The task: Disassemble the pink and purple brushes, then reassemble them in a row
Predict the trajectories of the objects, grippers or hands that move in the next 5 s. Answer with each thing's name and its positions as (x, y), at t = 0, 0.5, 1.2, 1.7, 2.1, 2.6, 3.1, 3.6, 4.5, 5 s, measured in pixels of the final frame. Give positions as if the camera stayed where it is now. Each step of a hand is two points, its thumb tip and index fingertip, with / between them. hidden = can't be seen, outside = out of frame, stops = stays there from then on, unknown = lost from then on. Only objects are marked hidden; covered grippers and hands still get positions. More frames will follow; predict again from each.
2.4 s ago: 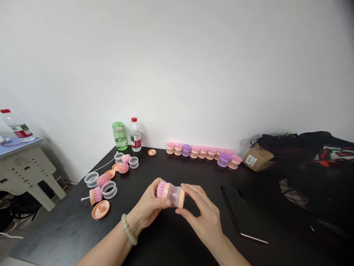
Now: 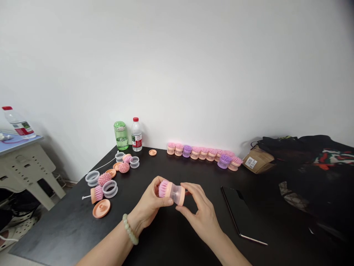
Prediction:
assembled pink brush: (172, 192) (170, 191) (172, 197) (198, 169) (212, 159) (215, 160) stops
clear plastic brush body: (134, 163) (134, 163) (134, 163) (134, 163) (134, 163) (134, 163) (134, 163) (134, 170) (172, 215) (174, 221)
pink brush head: (124, 168) (124, 168) (124, 168) (124, 168) (124, 168) (124, 168) (124, 168) (124, 168) (160, 181) (186, 191)
left hand: (176, 202)/(169, 188) (178, 200)/(166, 188) (176, 209)/(172, 189) (170, 201)/(171, 185) (169, 206)/(175, 192) (179, 223)/(181, 204) (184, 221)/(178, 223) (177, 224)/(171, 224) (142, 169)/(139, 163) (190, 202)/(191, 185)
right hand: (178, 202)/(180, 186) (177, 203)/(177, 188) (178, 207)/(168, 187) (201, 172)/(197, 162) (212, 159)/(214, 154) (193, 163)/(190, 157) (136, 166)/(137, 155) (137, 173)/(137, 173) (175, 225)/(171, 214) (188, 201)/(184, 185)

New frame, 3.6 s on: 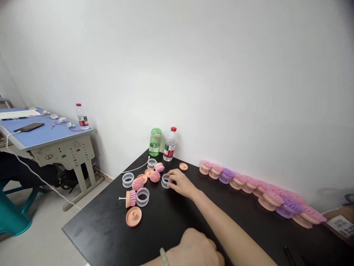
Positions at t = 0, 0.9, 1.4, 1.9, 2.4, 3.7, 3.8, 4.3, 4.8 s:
clear plastic brush body: (166, 181) (219, 264) outside (221, 260) (227, 257) (232, 259) (232, 259) (230, 261) (230, 253)
pink brush head: (155, 177) (197, 207) (236, 235) (239, 243) (236, 251) (244, 263) (243, 263) (241, 265) (241, 258)
left hand: outside (176, 183)/(172, 175) (249, 258)/(250, 232) outside/(218, 248) outside/(230, 251) outside/(234, 255) outside/(234, 257) (243, 260)/(230, 261) outside/(232, 250)
right hand: (168, 185)/(168, 185) outside/(215, 260) (243, 253)/(239, 227) (244, 260)/(244, 233) outside/(242, 239) outside/(244, 248) outside/(243, 248) outside/(243, 249) outside/(241, 241)

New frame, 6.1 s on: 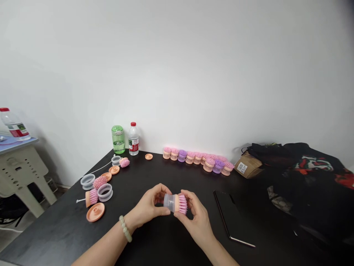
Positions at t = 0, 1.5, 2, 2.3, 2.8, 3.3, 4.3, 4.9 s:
clear plastic brush body: (169, 202) (173, 199) (158, 196) (146, 186) (146, 182) (149, 184) (165, 194) (168, 198)
pink brush head: (181, 204) (183, 201) (166, 194) (141, 180) (135, 183) (138, 184) (155, 193) (156, 194)
peach round lid: (149, 157) (149, 157) (149, 157) (149, 157) (157, 168) (170, 188) (173, 194) (174, 198)
left hand: (175, 213)/(172, 197) (165, 184)/(164, 177) (164, 204)/(168, 184) (145, 185)/(142, 173) (145, 186)/(139, 176) (149, 190)/(146, 179) (167, 201)/(163, 189) (169, 207)/(162, 193)
right hand: (177, 210)/(180, 193) (182, 209)/(184, 190) (177, 198)/(176, 186) (155, 173)/(155, 163) (144, 165)/(145, 161) (170, 191)/(168, 180) (171, 206)/(175, 187) (169, 210)/(172, 188)

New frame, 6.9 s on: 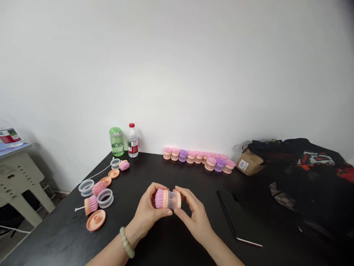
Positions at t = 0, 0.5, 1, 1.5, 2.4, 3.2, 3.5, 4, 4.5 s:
clear plastic brush body: (173, 199) (175, 203) (177, 206) (176, 207) (183, 186) (196, 169) (200, 164) stops
pink brush head: (161, 199) (163, 201) (164, 203) (165, 204) (185, 180) (197, 164) (201, 160) stops
peach round lid: (179, 200) (180, 205) (182, 208) (181, 210) (181, 190) (195, 172) (199, 167) stops
clear plastic brush body: (86, 188) (86, 188) (86, 188) (86, 188) (86, 188) (86, 188) (86, 188) (100, 184) (111, 181)
pink brush head: (100, 188) (100, 188) (100, 188) (100, 188) (100, 188) (100, 188) (100, 188) (113, 183) (126, 178)
left hand: (175, 213)/(166, 192) (176, 217)/(169, 194) (178, 219)/(171, 195) (175, 217)/(171, 198) (167, 209)/(169, 193) (166, 216)/(174, 202) (162, 206)/(167, 195) (104, 181)/(96, 173) (128, 179)/(120, 173)
right hand: (175, 209)/(175, 189) (177, 201)/(175, 196) (179, 193)/(174, 205) (178, 193)/(176, 211) (182, 188)/(184, 181) unknown

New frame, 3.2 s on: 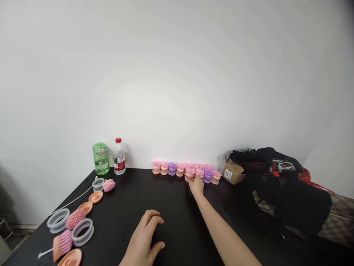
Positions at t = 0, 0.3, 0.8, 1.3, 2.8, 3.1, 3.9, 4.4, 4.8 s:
peach round lid: (186, 187) (190, 181) stops
pink brush head: (63, 245) (63, 245) (63, 245) hidden (160, 221) (173, 232) (179, 222) (179, 230) (184, 234)
clear plastic brush body: (82, 232) (82, 232) (82, 232) (82, 232) (82, 232) (82, 232) (160, 219) (164, 231) (168, 234)
clear plastic brush body: (59, 220) (59, 220) (77, 214) (92, 208) (123, 200) stops
pink brush head: (76, 219) (76, 219) (95, 209) (111, 202) (135, 194) stops
left hand: (157, 244)/(165, 226) (152, 233)/(157, 218) (84, 209)/(74, 200) (113, 203)/(105, 196) (155, 224)/(163, 219) (160, 230)/(171, 218) (158, 227)/(164, 209) (167, 240)/(171, 223) (176, 249)/(169, 222)

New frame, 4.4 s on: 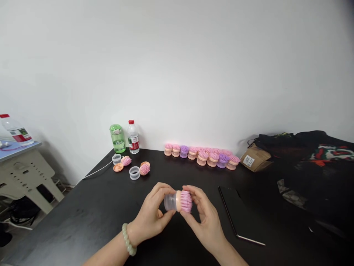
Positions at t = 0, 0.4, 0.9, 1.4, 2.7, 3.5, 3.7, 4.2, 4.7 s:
pink brush head: (184, 202) (188, 206) (187, 209) (184, 210) (189, 205) (188, 202) (186, 203) (172, 193) (154, 180)
clear plastic brush body: (170, 201) (173, 204) (173, 205) (170, 206) (175, 204) (174, 202) (173, 203) (161, 198) (161, 188)
peach round lid: (160, 214) (160, 214) (160, 214) (160, 214) (160, 214) (160, 214) (160, 214) (160, 214) (158, 226)
left hand: (172, 208)/(176, 196) (179, 216)/(174, 194) (172, 216)/(171, 198) (170, 196)/(170, 204) (179, 211)/(175, 200) (178, 214)/(174, 193) (177, 208)/(173, 197) (169, 203)/(170, 187) (163, 190)/(158, 176)
right hand: (183, 207)/(185, 189) (183, 213)/(185, 196) (183, 215)/(183, 200) (186, 212)/(180, 207) (185, 207)/(185, 196) (183, 206)/(186, 190) (183, 207)/(186, 190) (179, 207)/(181, 191) (160, 234)/(153, 225)

